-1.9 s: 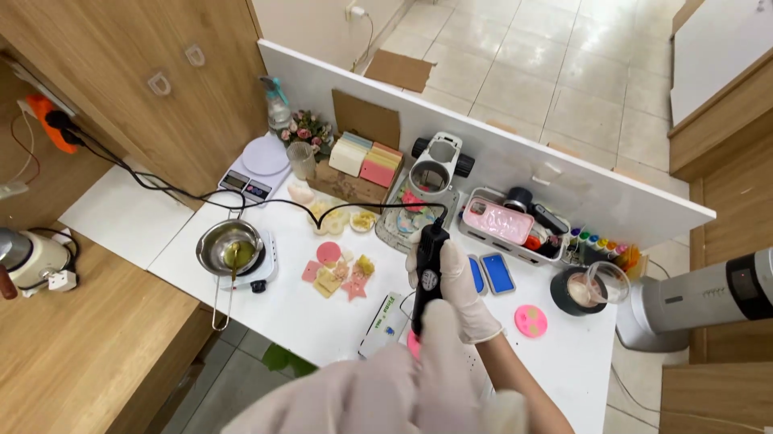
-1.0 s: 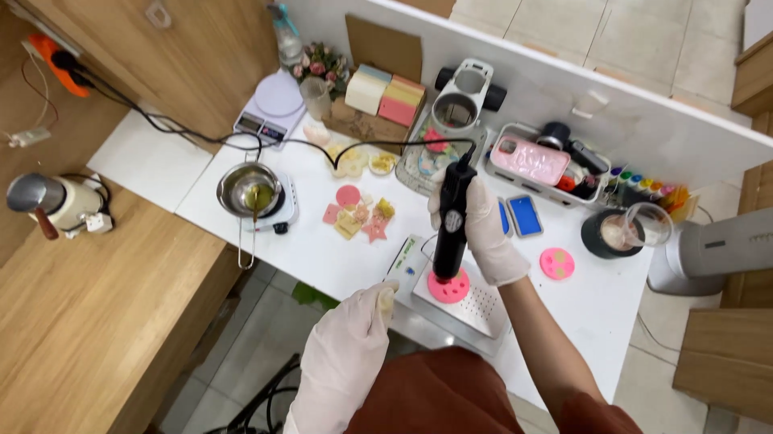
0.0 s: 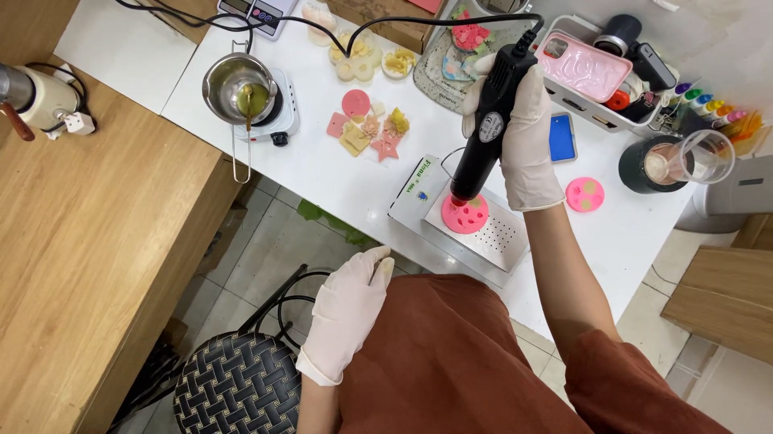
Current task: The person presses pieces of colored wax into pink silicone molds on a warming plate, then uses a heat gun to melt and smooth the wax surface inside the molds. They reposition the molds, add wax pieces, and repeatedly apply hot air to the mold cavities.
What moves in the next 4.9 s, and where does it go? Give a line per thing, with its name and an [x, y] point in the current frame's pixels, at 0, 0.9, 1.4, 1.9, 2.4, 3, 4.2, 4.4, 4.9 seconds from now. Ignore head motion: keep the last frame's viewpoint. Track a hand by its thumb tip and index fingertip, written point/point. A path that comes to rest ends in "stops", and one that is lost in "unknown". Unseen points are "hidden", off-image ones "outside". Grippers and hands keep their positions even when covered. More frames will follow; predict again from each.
black heat gun with red nozzle: [492, 124] [491, 125] [491, 122] [490, 119] [435, 118] stops
left hand: [389, 261]/[384, 251] [388, 261]/[384, 250] [386, 260]/[381, 248] [426, 230]/[416, 199] [414, 230]/[406, 203] [456, 166]/[437, 129] [458, 154]/[451, 134] stops
right hand: [541, 67]/[484, 70] [541, 68]/[483, 72] [542, 68]/[483, 76] [543, 66]/[483, 69] [451, 60]/[414, 74] [458, 62]/[419, 79] [481, 213]/[478, 200] stops

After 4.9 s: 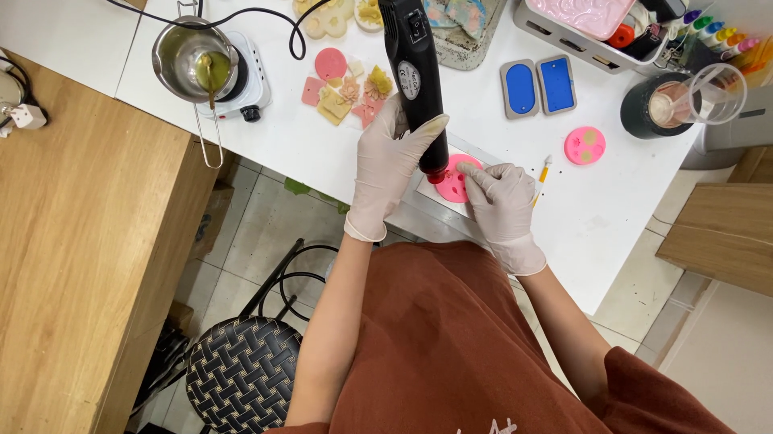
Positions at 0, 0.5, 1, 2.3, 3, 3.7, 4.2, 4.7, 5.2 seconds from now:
black heat gun with red nozzle: [415, 80] [415, 79] [422, 79] [471, 79] [497, 89] [508, 100] [526, 90] [504, 63] [518, 86]
left hand: [441, 121]/[429, 95] [439, 121]/[429, 97] [445, 122]/[432, 95] [475, 135]/[455, 108] [527, 217]/[490, 197] [534, 242]/[518, 241] [508, 244]/[489, 248] [449, 245]/[435, 252] [448, 230]/[433, 240]
right hand: [468, 180]/[464, 166] [460, 189]/[457, 175] [470, 188]/[468, 175] [438, 50]/[455, 35] [485, 33]/[491, 26] [510, 53]/[517, 47] [548, 32]/[548, 32] outside [536, 19]/[535, 23]

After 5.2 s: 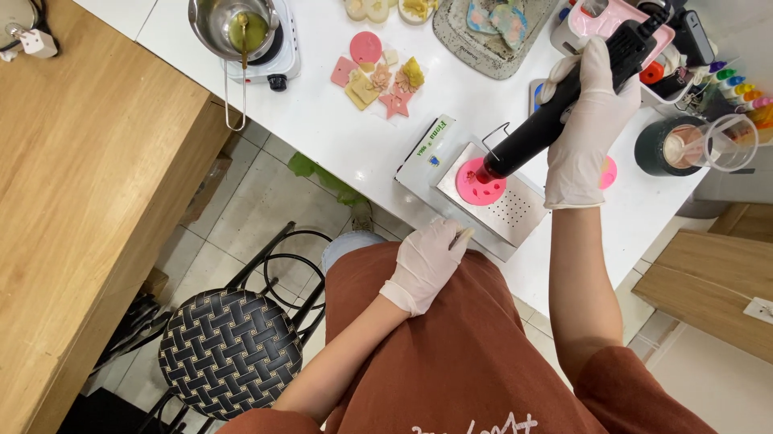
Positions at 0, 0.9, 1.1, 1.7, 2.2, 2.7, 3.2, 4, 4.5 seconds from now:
black heat gun with red nozzle: [564, 102] [565, 100] [561, 102] [567, 99] [568, 98] [572, 97] [576, 70] [565, 67] [563, 71]
left hand: [470, 233]/[452, 240] [468, 233]/[453, 238] [469, 233]/[452, 239] [467, 233]/[452, 239] [466, 232]/[452, 237] [467, 232]/[452, 237] [469, 232]/[453, 239] [485, 203]/[463, 153] [475, 204]/[421, 150]
right hand: [596, 42]/[592, 46] [590, 46]/[589, 51] [585, 49]/[585, 51] [592, 49]/[586, 50] [596, 47]/[593, 52] [604, 44]/[597, 51] outside outside/[591, 10] outside/[590, 8]

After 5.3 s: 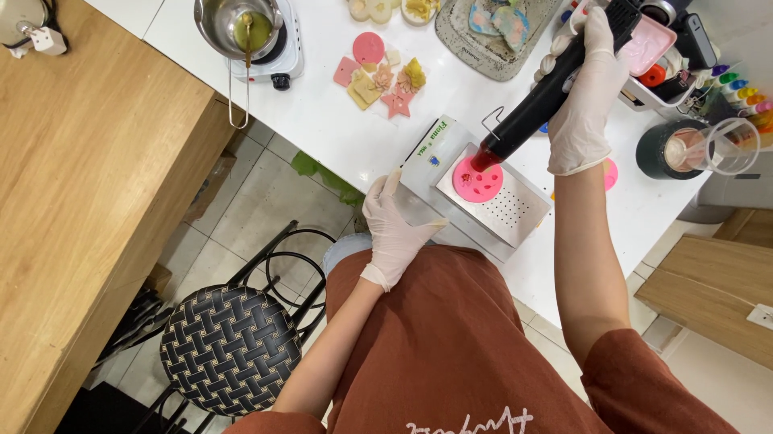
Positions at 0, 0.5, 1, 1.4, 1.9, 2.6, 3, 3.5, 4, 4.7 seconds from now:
black heat gun with red nozzle: [553, 89] [552, 91] [551, 92] [547, 75] [534, 71] [531, 75] [521, 73] [430, 104] [436, 105] [539, 74]
left hand: [445, 223]/[395, 172] [445, 221]/[396, 172] [446, 220]/[396, 171] [445, 220]/[396, 171] [445, 225]/[397, 173] [447, 226]/[398, 175] [446, 226]/[400, 175] [444, 229]/[401, 180] [444, 229]/[401, 181] [469, 220]/[435, 158]
right hand: [596, 10]/[578, 33] [595, 17]/[575, 33] [593, 19]/[575, 37] outside/[584, 8] outside/[554, 1] outside/[543, 12] outside/[532, 5] [388, 78]/[395, 81] [394, 86]/[400, 84] outside/[546, 15]

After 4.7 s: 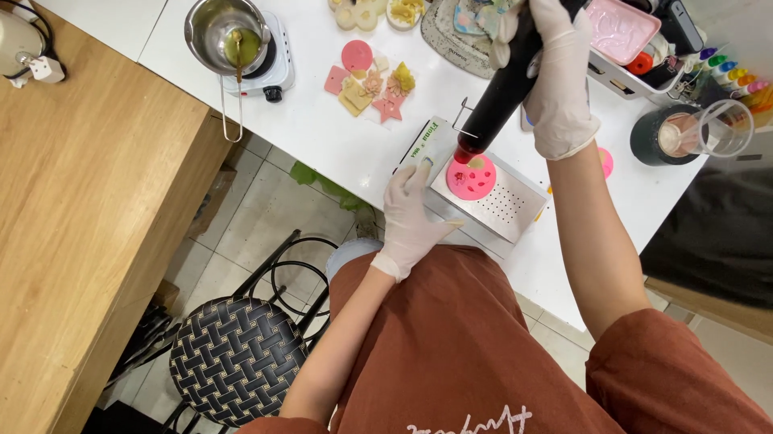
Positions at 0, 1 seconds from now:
black heat gun with red nozzle: [513, 77] [544, 81]
left hand: [461, 222]/[423, 163] [474, 208]/[435, 155]
right hand: outside/[516, 19] [588, 8]/[561, 26]

